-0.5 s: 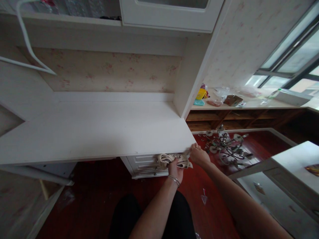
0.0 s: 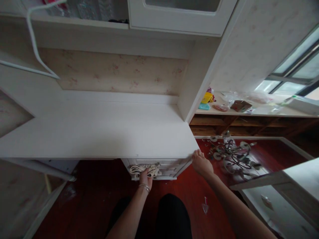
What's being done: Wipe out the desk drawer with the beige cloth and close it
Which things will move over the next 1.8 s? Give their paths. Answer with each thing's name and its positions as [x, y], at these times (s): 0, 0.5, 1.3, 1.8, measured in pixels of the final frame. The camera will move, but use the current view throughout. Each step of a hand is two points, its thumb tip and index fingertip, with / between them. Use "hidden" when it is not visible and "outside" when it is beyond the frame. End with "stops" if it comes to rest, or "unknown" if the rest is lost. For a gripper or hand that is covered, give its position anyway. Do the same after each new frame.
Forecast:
beige printed cloth: [145, 170] [130, 171] [124, 129] [124, 130]
left hand: [149, 168]/[147, 164] [132, 170]/[129, 163] [119, 142]/[128, 132] [100, 147]/[95, 143]

